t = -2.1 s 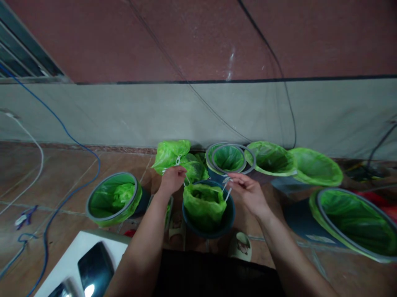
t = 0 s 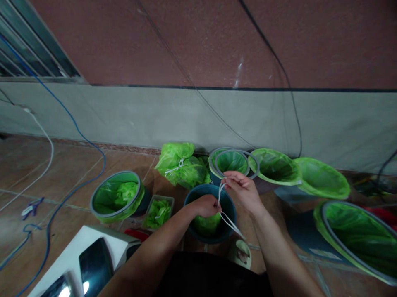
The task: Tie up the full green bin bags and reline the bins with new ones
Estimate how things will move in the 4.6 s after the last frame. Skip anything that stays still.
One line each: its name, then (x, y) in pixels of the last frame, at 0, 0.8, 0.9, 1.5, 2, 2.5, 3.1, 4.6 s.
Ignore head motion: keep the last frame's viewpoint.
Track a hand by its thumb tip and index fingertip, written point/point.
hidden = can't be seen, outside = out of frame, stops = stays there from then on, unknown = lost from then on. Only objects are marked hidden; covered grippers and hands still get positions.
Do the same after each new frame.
full green drawstring bin bag: (208, 221) (206, 218) (206, 220) (206, 217) (206, 213) (213, 211) (211, 217) (212, 216)
left hand: (218, 211)/(220, 215) (212, 198)/(217, 200) (215, 200)/(220, 202) (217, 187)/(221, 189) (210, 178)/(210, 184) (207, 174)/(206, 181) (224, 195)/(221, 196) (216, 185)/(218, 185)
right hand: (227, 179)/(224, 175) (221, 206)/(220, 205) (223, 199)/(218, 198) (216, 191)/(215, 190) (229, 178)/(232, 185) (228, 179)/(232, 185) (225, 177)/(219, 182) (217, 186)/(215, 191)

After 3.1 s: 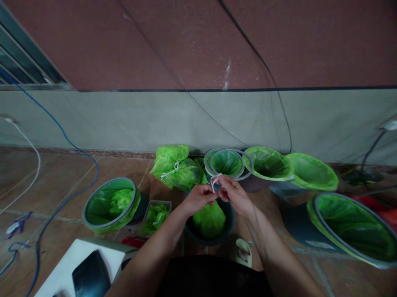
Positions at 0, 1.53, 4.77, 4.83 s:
full green drawstring bin bag: (208, 219) (210, 218) hidden (154, 187)
left hand: (220, 195)/(217, 197) (211, 186)/(213, 186) unknown
right hand: (219, 178)/(214, 183) (212, 188)/(211, 192) (171, 189)/(171, 183) (170, 188)/(171, 183)

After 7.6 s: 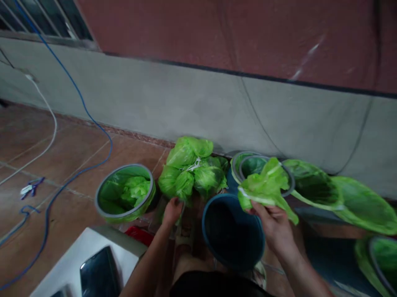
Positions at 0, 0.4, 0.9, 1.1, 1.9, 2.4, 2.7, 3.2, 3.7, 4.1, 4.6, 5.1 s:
empty green bin bag: (267, 186) (375, 246) (305, 226) (303, 225) (375, 271) (351, 282) (334, 249) outside outside outside (361, 222) (333, 216)
right hand: (251, 201)/(249, 202) (279, 225)/(268, 217) (267, 263)/(270, 267) (289, 252)/(282, 261) (300, 238)/(298, 234) (358, 246)/(350, 249) (349, 242)/(348, 230) (319, 233)/(302, 217) (339, 246)/(323, 230) (368, 257)/(360, 240) outside (370, 248)/(379, 229)

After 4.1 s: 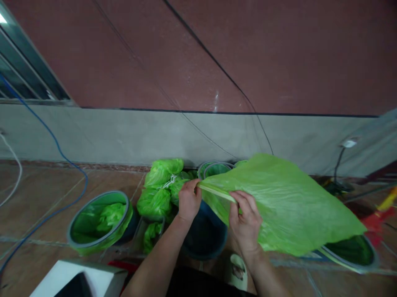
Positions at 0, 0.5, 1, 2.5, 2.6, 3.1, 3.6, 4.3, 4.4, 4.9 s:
empty green bin bag: (279, 205) (237, 186) (232, 188) (250, 222) (249, 219) (232, 225) (231, 224) (247, 213) (242, 212) (228, 208)
left hand: (196, 187)/(201, 180) (177, 180)/(181, 174) (178, 179)/(181, 174) (203, 196)/(209, 195) (203, 195)/(209, 196) (205, 189)/(208, 188) (196, 195)/(203, 190) (207, 200)/(215, 192) (204, 198)/(211, 190) (192, 191)/(199, 182)
right hand: (235, 202)/(229, 194) (253, 199)/(248, 189) (252, 202)/(255, 190) (239, 202)/(233, 193) (242, 201)/(237, 191) (241, 200)/(235, 194) (254, 200)/(248, 189) (233, 201)/(226, 194) (242, 200)/(234, 193) (269, 202)/(263, 190)

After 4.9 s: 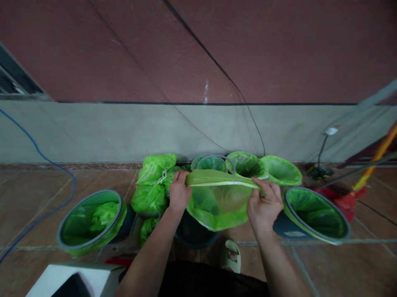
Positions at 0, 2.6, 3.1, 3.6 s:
empty green bin bag: (220, 198) outside outside outside
left hand: (185, 185)/(191, 175) (129, 255)/(145, 252) outside outside/(155, 290)

